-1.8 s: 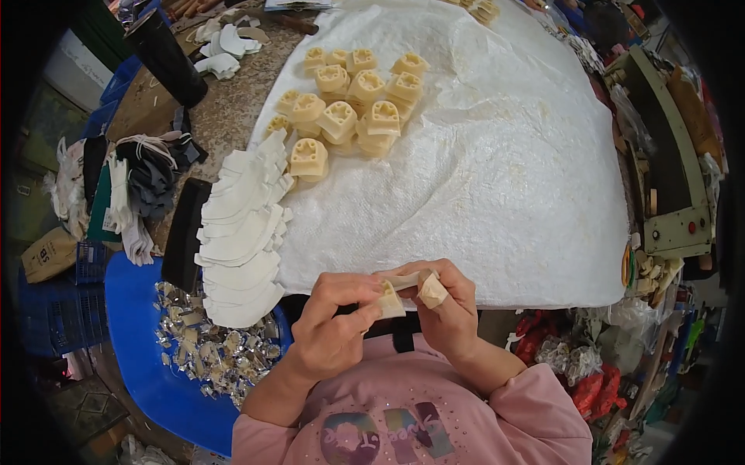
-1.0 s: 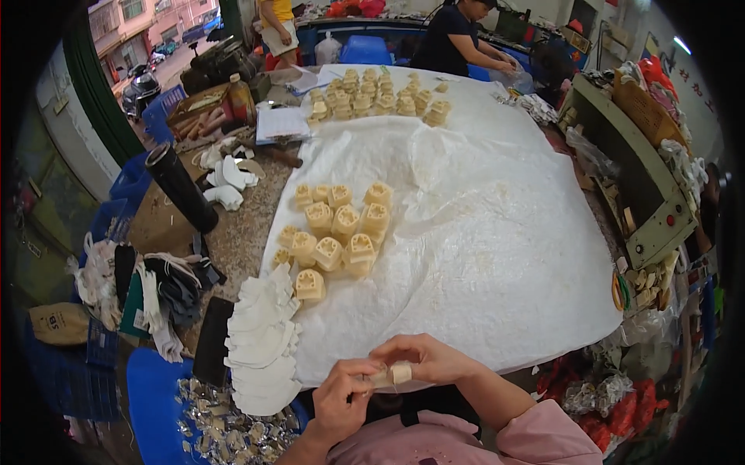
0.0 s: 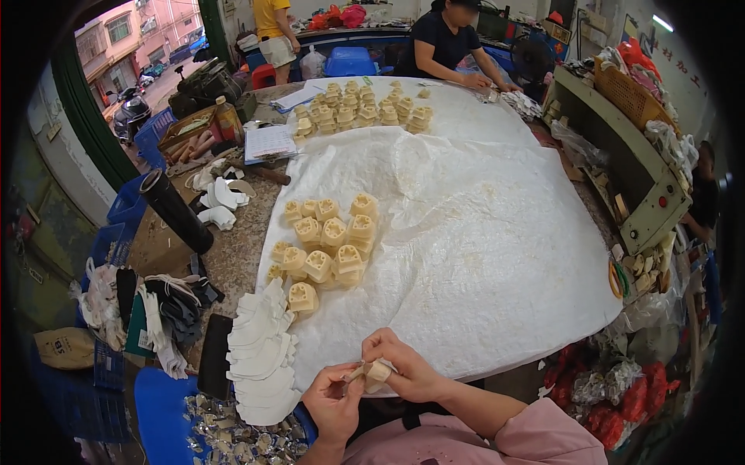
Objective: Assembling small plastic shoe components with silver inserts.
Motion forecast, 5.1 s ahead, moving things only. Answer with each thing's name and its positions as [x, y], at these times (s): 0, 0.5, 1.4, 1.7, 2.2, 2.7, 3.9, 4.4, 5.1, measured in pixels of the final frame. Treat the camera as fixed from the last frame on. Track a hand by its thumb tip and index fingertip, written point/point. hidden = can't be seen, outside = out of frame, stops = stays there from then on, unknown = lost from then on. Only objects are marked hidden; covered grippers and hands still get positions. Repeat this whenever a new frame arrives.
silver-wrapped plastic heel: [363, 375] [362, 373] [366, 384] [363, 393] [353, 387] [341, 368] [361, 377] [359, 372] [230, 417]
left hand: [363, 377]/[354, 372] [358, 379]/[351, 378] [356, 388]/[351, 348] [352, 393]/[346, 350] [336, 384]/[330, 353] [338, 387]/[323, 343] [371, 380]/[345, 366] [378, 371]/[344, 367] [243, 420]/[217, 413]
right hand: [369, 374]/[365, 365] [373, 374]/[362, 354] [366, 385]/[352, 370] [361, 382]/[351, 383] [360, 388]/[336, 370] [360, 370]/[355, 340] [371, 351]/[359, 360] [375, 353]/[350, 351] [314, 354]/[294, 342]

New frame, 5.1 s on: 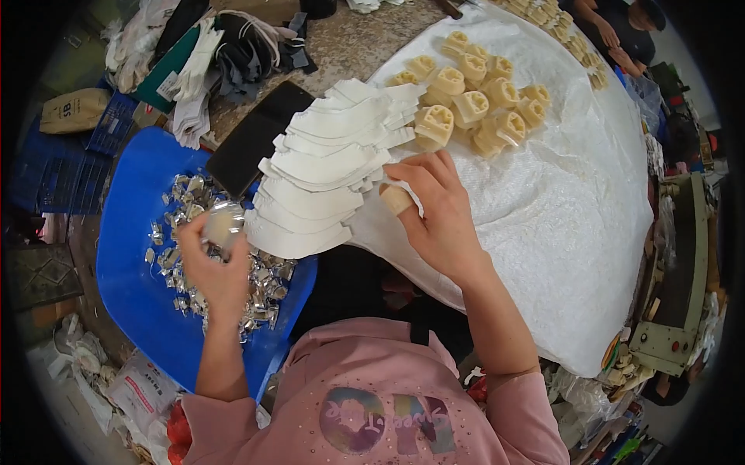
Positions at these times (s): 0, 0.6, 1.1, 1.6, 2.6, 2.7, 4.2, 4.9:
left hand: [237, 235]/[208, 214] [269, 203]/[255, 174] [279, 206]/[263, 169] [278, 208]/[262, 175] [270, 207]/[265, 180] [271, 206]/[265, 180] [277, 205]/[278, 173] [319, 221]/[328, 189]
right hand: [398, 201]/[387, 171] [313, 173]/[286, 152] [297, 176]/[292, 165] [282, 183]/[285, 175] [285, 181]/[287, 173] [286, 182]/[288, 173] [310, 184]/[304, 168] [394, 169]/[383, 154]

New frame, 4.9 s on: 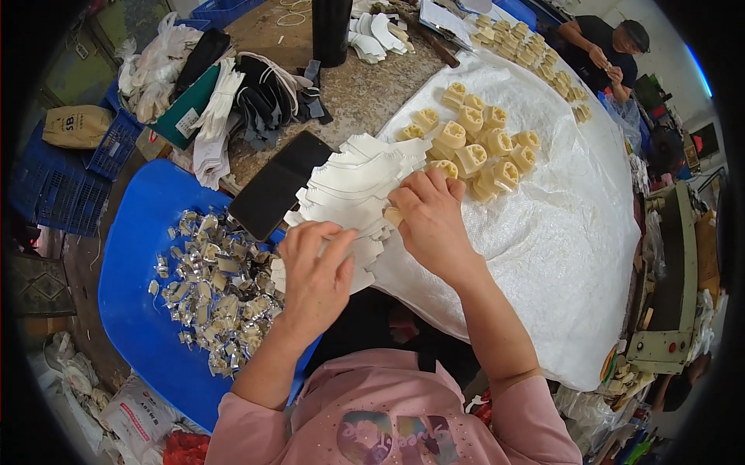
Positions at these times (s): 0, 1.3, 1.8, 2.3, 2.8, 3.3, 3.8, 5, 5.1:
single curved white strip: hidden hidden hidden hidden hidden hidden hidden [424, 255] [402, 221]
left hand: [340, 263]/[351, 234] [355, 270]/[366, 233] [357, 268]/[364, 232] [352, 276]/[359, 241] [342, 280]/[347, 259] [342, 283]/[343, 268] [343, 267]/[345, 237] [399, 255]/[414, 240] [400, 249]/[416, 236]
right hand: [407, 215]/[397, 202] [404, 214]/[395, 211] [381, 226]/[379, 218] [371, 227]/[369, 219] [338, 227]/[335, 216] [324, 237]/[325, 227] [350, 227]/[340, 215] [424, 279]/[423, 256] [416, 277]/[415, 252]

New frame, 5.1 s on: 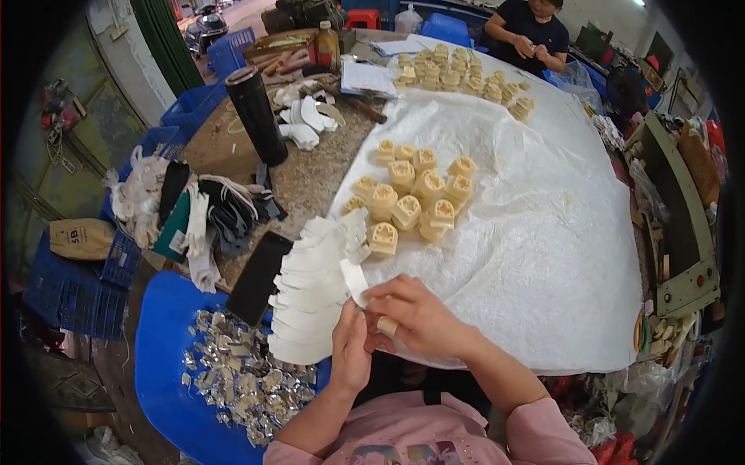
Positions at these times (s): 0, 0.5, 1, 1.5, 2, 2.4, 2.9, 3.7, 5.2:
fanned stack of white strips: [314, 285] [314, 285] [323, 276] [325, 284] [325, 288] [280, 274] [314, 257] [331, 265] [334, 272]
single curved white strip: [356, 285] [330, 288] [312, 272] [313, 285] [290, 273] [230, 265] [263, 246] [295, 244] [370, 312]
small stack of beige plastic heels: [383, 239] [383, 239] [380, 239] [423, 259] [449, 267] stops
beige plastic heel: hidden hidden hidden hidden hidden [353, 245] [359, 252] [422, 307] [467, 306]
beige plastic heel: hidden hidden hidden hidden hidden hidden hidden [420, 319] [464, 317]
left hand: [360, 309]/[377, 293] [317, 294]/[329, 277] [313, 277]/[316, 257] [295, 269]/[293, 250] [274, 261]/[270, 246] [226, 267]/[241, 265] [249, 244]/[262, 257] [285, 247]/[293, 248] [365, 311]/[383, 299]
right hand: [382, 328]/[371, 308] [405, 272]/[404, 231] [385, 268]/[377, 231] [423, 281]/[422, 256] [447, 292]/[452, 263] [373, 276]/[364, 231] [352, 279]/[343, 259] [425, 329]/[416, 306] [472, 322]/[471, 295]

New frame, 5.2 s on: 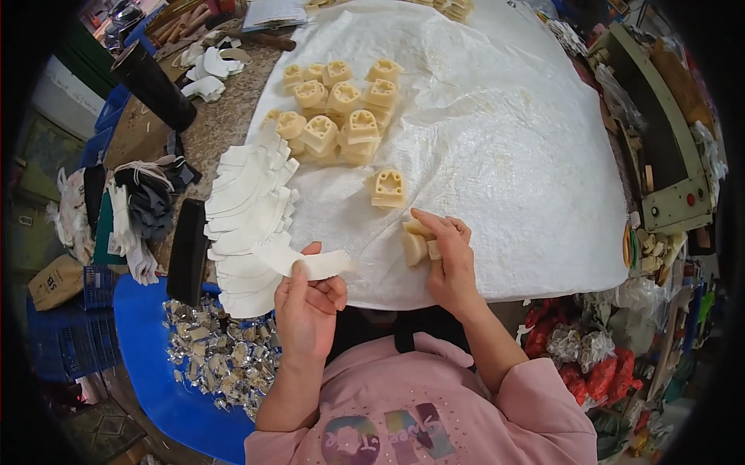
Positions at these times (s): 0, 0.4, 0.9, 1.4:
single curved white strip: [303, 263] [387, 288] [318, 262] [337, 279]
beige plastic heel: [418, 234] [414, 240] [431, 254] [377, 301]
beige plastic heel: [413, 250] [379, 249] stops
left hand: [295, 262]/[316, 244] [384, 292]/[400, 270] [312, 265]/[331, 243] [336, 291]/[366, 260]
right hand: [431, 251]/[421, 220] [414, 244]/[413, 226] [434, 265]/[436, 239] [386, 294]/[389, 289]

